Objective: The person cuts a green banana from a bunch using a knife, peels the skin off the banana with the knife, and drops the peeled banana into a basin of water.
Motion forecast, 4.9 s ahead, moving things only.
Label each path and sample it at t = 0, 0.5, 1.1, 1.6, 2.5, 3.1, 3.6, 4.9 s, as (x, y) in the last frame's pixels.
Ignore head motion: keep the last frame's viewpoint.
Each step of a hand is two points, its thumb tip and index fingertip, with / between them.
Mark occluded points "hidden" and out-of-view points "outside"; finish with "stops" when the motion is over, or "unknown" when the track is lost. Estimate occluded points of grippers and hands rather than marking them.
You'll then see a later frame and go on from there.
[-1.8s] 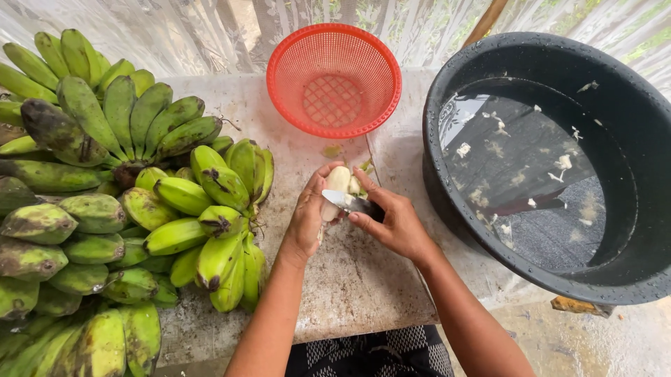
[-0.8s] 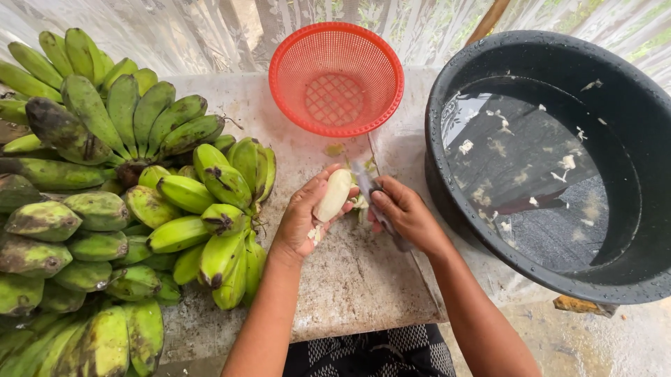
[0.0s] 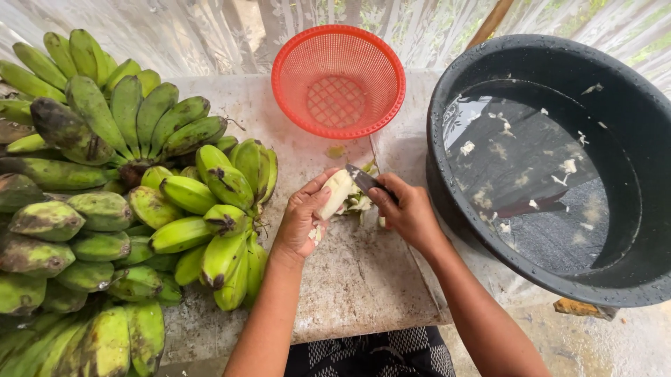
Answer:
kitchen knife: (370, 185) (362, 202) (354, 218) (342, 223) (357, 202) (362, 205) (367, 182) (342, 222)
left hand: (329, 190)/(336, 169) (323, 185)/(336, 165) (318, 189)/(330, 169) (320, 185)/(334, 166) (320, 186)/(332, 162) (322, 187)/(332, 167) (327, 189)/(337, 169) (316, 183)/(326, 160)
right hand: (370, 193)/(370, 189) (369, 212)/(362, 207) (357, 227)/(357, 216) (345, 231)/(344, 221) (360, 211)/(357, 208) (370, 213)/(362, 210) (365, 189)/(365, 185) (349, 228)/(345, 218)

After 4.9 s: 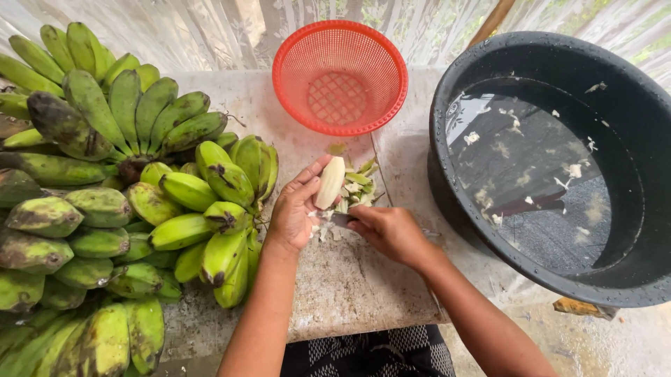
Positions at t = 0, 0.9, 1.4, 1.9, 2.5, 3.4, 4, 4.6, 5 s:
kitchen knife: (344, 220) (364, 205) (381, 203) (357, 210) (383, 192) (279, 142) (349, 236) (407, 256) (380, 214)
peeled white banana: (330, 182) (344, 196) (326, 197) (335, 193) (473, 163) (477, 218) stops
single green banana: (248, 161) (248, 161) (248, 161) (248, 161) (248, 161) (260, 171) (306, 237) (359, 247) (341, 201)
small bunch of bright green bananas: (222, 220) (222, 220) (222, 220) (222, 220) (222, 220) (197, 215) (233, 227) (258, 228) (254, 224)
left hand: (318, 180)/(328, 157) (346, 217)/(345, 183) (309, 187)/(333, 174) (315, 181)/(342, 185) (470, 156)/(479, 153) (244, 203)/(241, 169) (244, 206)/(246, 175) (249, 199)/(251, 176) (264, 213)/(246, 187)
right hand: (350, 226)/(347, 215) (360, 225)/(357, 179) (378, 194)/(371, 210) (346, 227)/(355, 173) (393, 183)/(372, 194) (262, 162)/(268, 154) (321, 250)/(331, 240) (374, 267)/(381, 249) (354, 215)/(363, 205)

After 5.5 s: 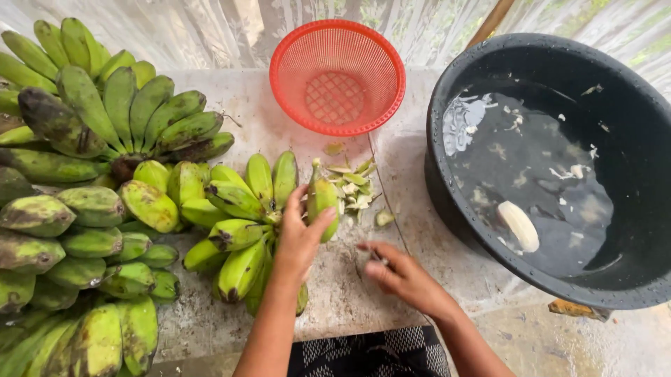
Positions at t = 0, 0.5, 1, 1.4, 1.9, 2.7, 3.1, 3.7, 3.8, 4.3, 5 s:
kitchen knife: (364, 262) (388, 210) (366, 217) (363, 209) (377, 203) (357, 216) (357, 212) (377, 211) (368, 206) (374, 212) (387, 197)
single green banana: (322, 203) (331, 204) (348, 202) (352, 202) (353, 206) (332, 191) (335, 191) (340, 192) (344, 190) (338, 204) (329, 184)
left hand: (334, 210)/(314, 187) (352, 226)/(333, 182) (365, 228)/(358, 180) (359, 223)/(349, 176) (361, 228)/(357, 182) (318, 188)/(332, 178) (322, 187)/(337, 177) (336, 201)/(341, 173) (324, 197)/(344, 176) (337, 195)/(340, 189) (326, 177)/(325, 161)
right hand: (367, 265)/(357, 246) (389, 222)/(371, 197) (373, 237)/(366, 194) (369, 224)/(366, 204) (383, 194)/(371, 196) (355, 232)/(360, 183) (351, 233)/(362, 180) (374, 214)/(364, 181) (362, 226)/(370, 180) (369, 218)/(361, 192) (386, 187)/(379, 165)

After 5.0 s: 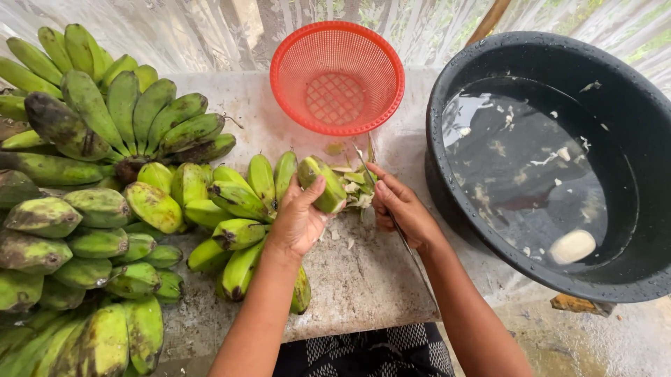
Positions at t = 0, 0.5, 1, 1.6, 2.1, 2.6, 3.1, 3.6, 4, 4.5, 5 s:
kitchen knife: (380, 195) (351, 211) (354, 210) (353, 209) (351, 199) (351, 201) (346, 190) (374, 206) (356, 199) (361, 203) (367, 202)
single green banana: (322, 184) (325, 180) (327, 181) (328, 183) (334, 184) (331, 186) (328, 185) (339, 190) stops
left hand: (318, 177)/(316, 161) (313, 178)/(317, 162) (311, 177)/(318, 162) (323, 184)/(318, 163) (329, 191)/(322, 165) (325, 190)/(322, 166) (331, 191)/(323, 164) (339, 197)/(333, 169) (346, 200)/(331, 171) (349, 202)/(333, 173) (351, 204)/(337, 176)
right hand: (378, 185)/(370, 164) (344, 222)/(345, 172) (348, 226)/(347, 175) (352, 204)/(351, 182) (353, 211)/(349, 165) (353, 215)/(345, 170) (346, 203)/(343, 173) (374, 192)/(359, 175) (354, 207)/(352, 167) (355, 202)/(347, 170) (366, 185)/(355, 175)

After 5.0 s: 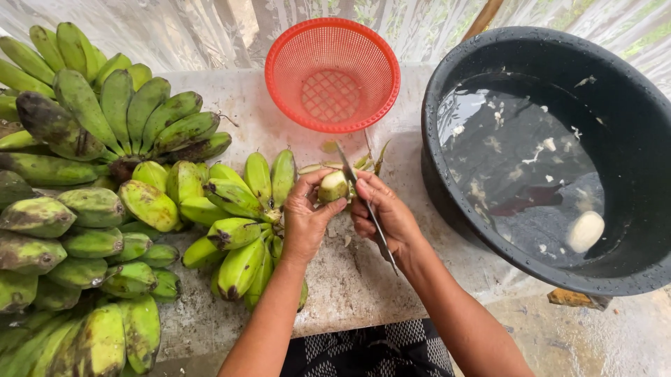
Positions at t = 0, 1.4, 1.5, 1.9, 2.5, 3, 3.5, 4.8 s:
kitchen knife: (364, 199) (359, 200) (363, 202) (389, 204) (352, 212) (356, 202) (376, 188) (360, 203)
single green banana: (334, 188) (331, 184) (330, 184) (323, 172) (324, 183) (328, 188) stops
left hand: (347, 201)/(333, 174) (339, 196)/(326, 167) (333, 195)/(320, 166) (302, 174)/(312, 157) (312, 179)/(319, 163) (316, 183)/(324, 167) (329, 189)/(326, 168) (344, 194)/(329, 166)
right hand: (363, 182)/(351, 172) (355, 188)/(344, 170) (363, 183)/(348, 170) (383, 179)/(377, 156) (348, 231)/(352, 176) (356, 215)/(348, 184) (373, 189)/(375, 159) (359, 191)/(351, 188)

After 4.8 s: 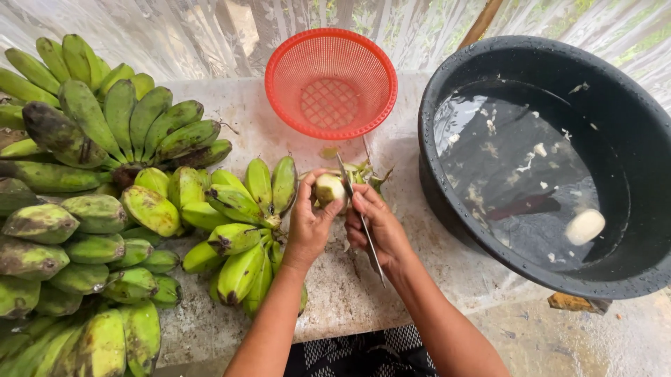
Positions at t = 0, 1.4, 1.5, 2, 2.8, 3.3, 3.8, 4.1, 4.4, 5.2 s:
kitchen knife: (358, 207) (341, 208) (341, 207) (358, 208) (346, 196) (340, 197) (355, 205) (356, 207) (362, 201) (346, 206)
left hand: (342, 199)/(327, 172) (309, 189)/(307, 173) (307, 189)/(306, 171) (313, 194)/(307, 166) (323, 194)/(315, 166) (324, 192)/(319, 167) (331, 193)/(318, 164) (339, 192)/(324, 163) (342, 197)/(330, 166) (314, 190)/(315, 165)
right hand: (357, 196)/(349, 193) (337, 224)/(336, 183) (339, 223)/(338, 185) (356, 194)/(346, 183) (341, 202)/(336, 173) (334, 210)/(333, 175) (347, 199)/(334, 174) (353, 194)/(340, 180) (367, 181)/(361, 202) (345, 211)/(340, 182)

